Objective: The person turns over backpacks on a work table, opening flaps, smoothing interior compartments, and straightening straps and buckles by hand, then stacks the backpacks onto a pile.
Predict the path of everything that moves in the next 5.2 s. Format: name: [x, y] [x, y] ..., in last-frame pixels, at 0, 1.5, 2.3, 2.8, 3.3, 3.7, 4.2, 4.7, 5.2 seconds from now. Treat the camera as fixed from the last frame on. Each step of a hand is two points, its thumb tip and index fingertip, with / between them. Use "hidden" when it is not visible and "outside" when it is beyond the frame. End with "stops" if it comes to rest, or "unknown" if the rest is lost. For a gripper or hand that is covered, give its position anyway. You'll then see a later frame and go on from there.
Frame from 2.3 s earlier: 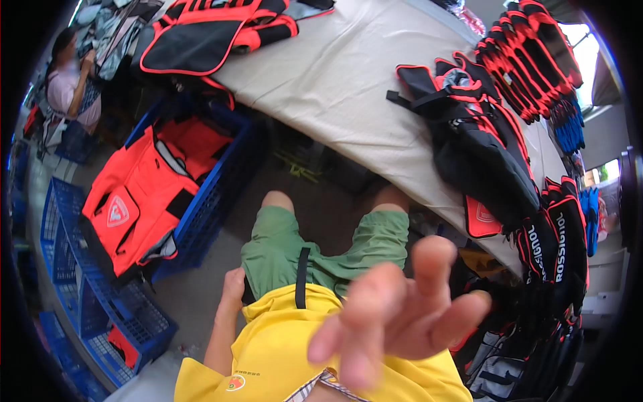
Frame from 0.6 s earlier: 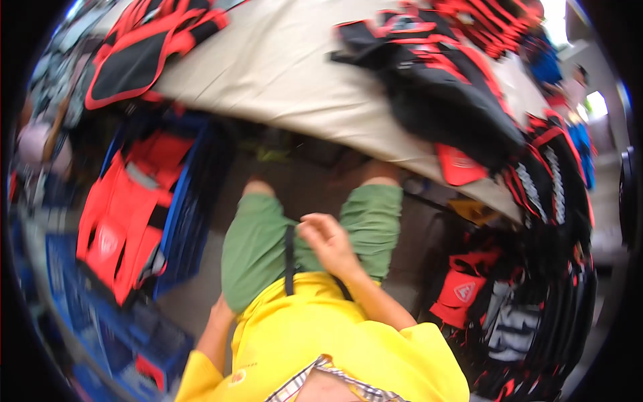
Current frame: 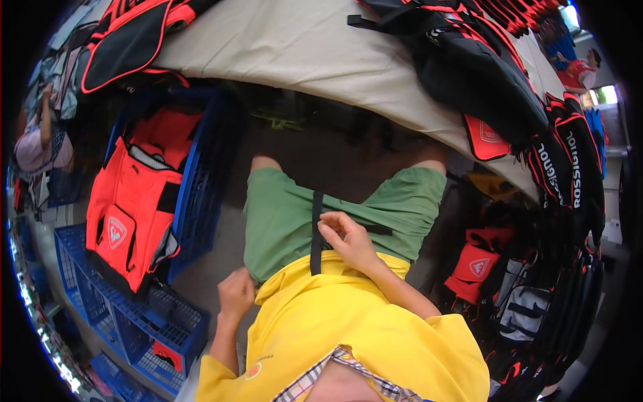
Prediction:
black and neon-red backpack: [467, 62] [467, 62] [467, 62] [467, 62] [467, 62] [459, 65] [450, 73] [441, 80] [442, 75]
left hand: [249, 278]/[248, 266] [281, 316]/[278, 309] [235, 290]/[229, 286] [274, 140]/[272, 138] [447, 58]/[428, 77] [456, 39]/[447, 45] [408, 33]/[385, 19] [421, 32]/[421, 27] [421, 44]/[421, 39]
right hand: [321, 229]/[323, 218] [351, 69]/[356, 64] [344, 76]/[345, 65] unknown

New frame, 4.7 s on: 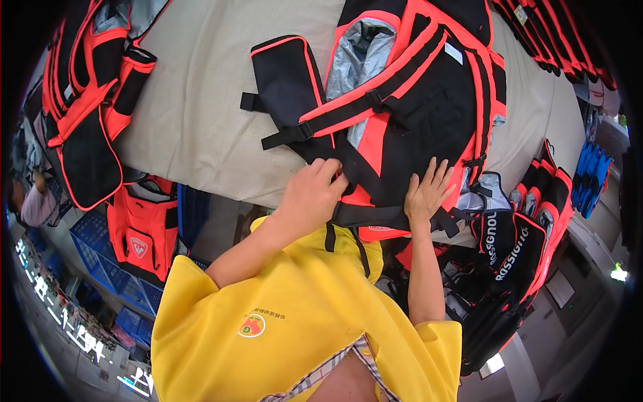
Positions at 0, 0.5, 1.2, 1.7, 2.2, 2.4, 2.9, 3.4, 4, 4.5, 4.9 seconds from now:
black and neon-red backpack: [412, 116] [415, 112] [420, 107] [419, 113] [421, 104] [418, 97] [421, 91] [411, 114] [421, 114] [415, 117] [413, 118]
left hand: [339, 191]/[344, 181] [331, 212]/[335, 203] [252, 156]/[250, 151] [345, 147]/[340, 139] [263, 193]/[263, 182] [262, 184]/[263, 174] [263, 178]/[263, 169] [267, 170]/[261, 160] [352, 42]/[342, 37] [350, 50]/[340, 40] [339, 40]/[330, 31]
right hand: [414, 174]/[434, 158] [414, 174]/[434, 159] [306, 159]/[337, 155] [353, 127]/[352, 115] [349, 130]/[362, 131] [349, 130]/[362, 129] [333, 126]/[347, 127] [452, 127]/[449, 122] [459, 166]/[477, 175] [381, 66]/[407, 66] [454, 143]/[441, 136]

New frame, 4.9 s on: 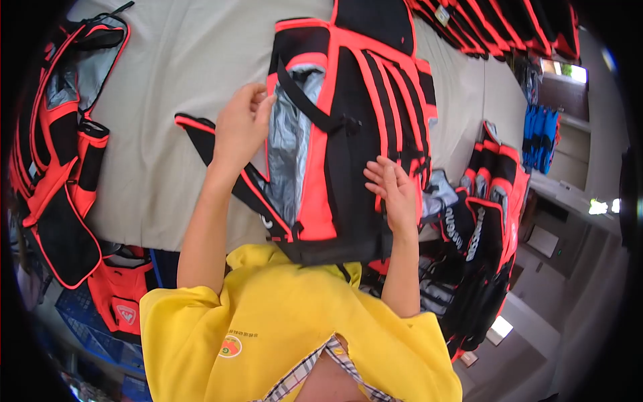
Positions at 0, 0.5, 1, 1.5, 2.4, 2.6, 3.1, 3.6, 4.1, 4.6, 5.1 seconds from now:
black and neon-red backpack: [352, 141] [391, 188] [405, 213] [430, 240] [380, 219] [379, 222] [396, 202] [387, 182] [376, 172] [389, 214] [392, 188]
left hand: [273, 99]/[263, 90] [363, 207]/[362, 205] [307, 275]/[285, 268] [378, 291]/[384, 274] [248, 232]/[289, 213] [194, 225]/[238, 224] [225, 218]/[243, 207] [353, 247]/[362, 231] [329, 230]/[333, 220] [319, 261]/[316, 247] [314, 245]/[299, 219]
right hand: [389, 164]/[377, 158] [345, 260]/[355, 243] [363, 267]/[361, 263] [403, 273]/[391, 256] [365, 283]/[375, 266] [377, 279]/[387, 262] [404, 258]/[409, 247] outside [376, 183]/[398, 167] [465, 163]/[455, 165] [451, 168]/[437, 169]

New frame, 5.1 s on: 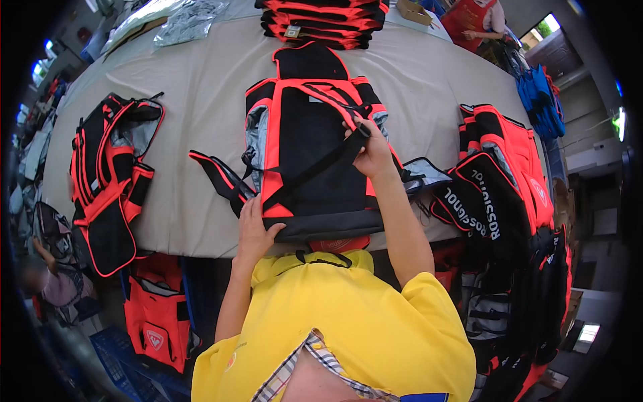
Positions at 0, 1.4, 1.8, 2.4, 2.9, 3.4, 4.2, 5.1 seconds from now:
black and neon-red backpack: [316, 151] [266, 159] [267, 146] [271, 141] [277, 143] [265, 141] [298, 152] [297, 160]
left hand: [281, 224]/[257, 193] [199, 133]/[218, 133] [211, 131]/[220, 133] [235, 134]/[223, 131] [238, 131]/[223, 123] [273, 183]/[272, 182] [253, 75]/[257, 76] [255, 131]/[255, 130]
right hand: [359, 117]/[346, 123] [287, 187]/[293, 159] [322, 153]/[334, 126] [311, 83]/[309, 93] [318, 91]/[311, 102] [290, 170]/[299, 159] [298, 256]/[301, 226] [373, 246]/[382, 232]

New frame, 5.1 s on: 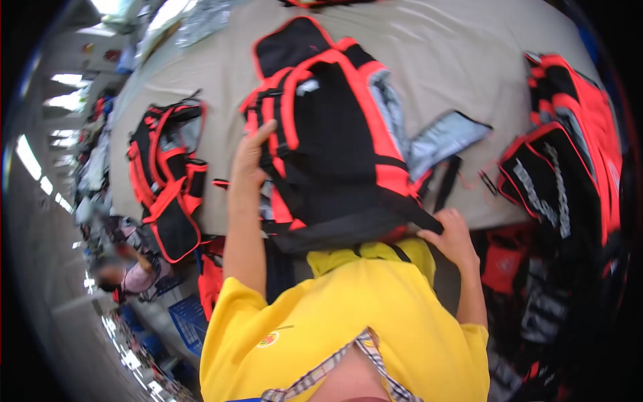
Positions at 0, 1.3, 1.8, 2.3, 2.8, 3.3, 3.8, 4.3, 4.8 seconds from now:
black and neon-red backpack: [327, 146] [333, 149] [327, 141] [327, 136] [306, 127] [317, 130] [314, 114] [310, 116] [308, 108]
left hand: [273, 124]/[276, 120] [275, 202]/[287, 195] [285, 198]/[290, 193] [277, 196]/[279, 187] [271, 127]/[253, 112] [315, 130]/[306, 118] [317, 135]/[308, 122] stops
right hand: [423, 236]/[435, 219] [406, 266]/[401, 262] outside [350, 192]/[365, 171] [361, 201]/[371, 181] [376, 138]/[381, 130] [349, 39]/[352, 37] [274, 73]/[281, 71] [306, 17]/[320, 16]

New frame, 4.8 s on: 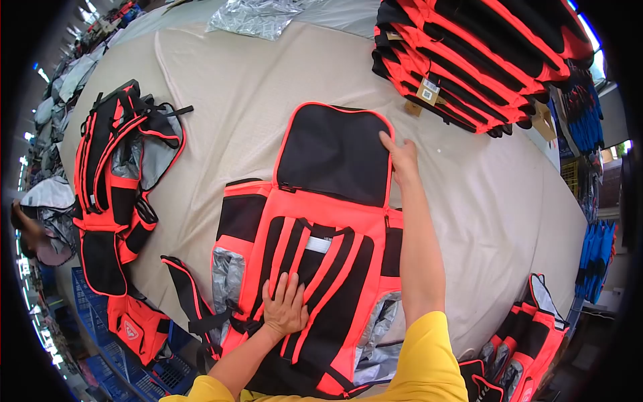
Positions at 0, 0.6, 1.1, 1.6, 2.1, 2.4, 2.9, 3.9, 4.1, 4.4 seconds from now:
black and neon-red backpack: [311, 276] [313, 303] [313, 299] [296, 303] [319, 314] [317, 301] [317, 312] [342, 303] [312, 290] [321, 301]
right hand: [382, 134]/[396, 137] [356, 306]/[354, 303] [355, 307]/[353, 304] [356, 306]/[350, 296] [404, 237]/[407, 229] [472, 295]/[482, 283] [398, 385]/[403, 380] [429, 368]/[438, 364] [412, 341]/[432, 327] [369, 323]/[379, 305]

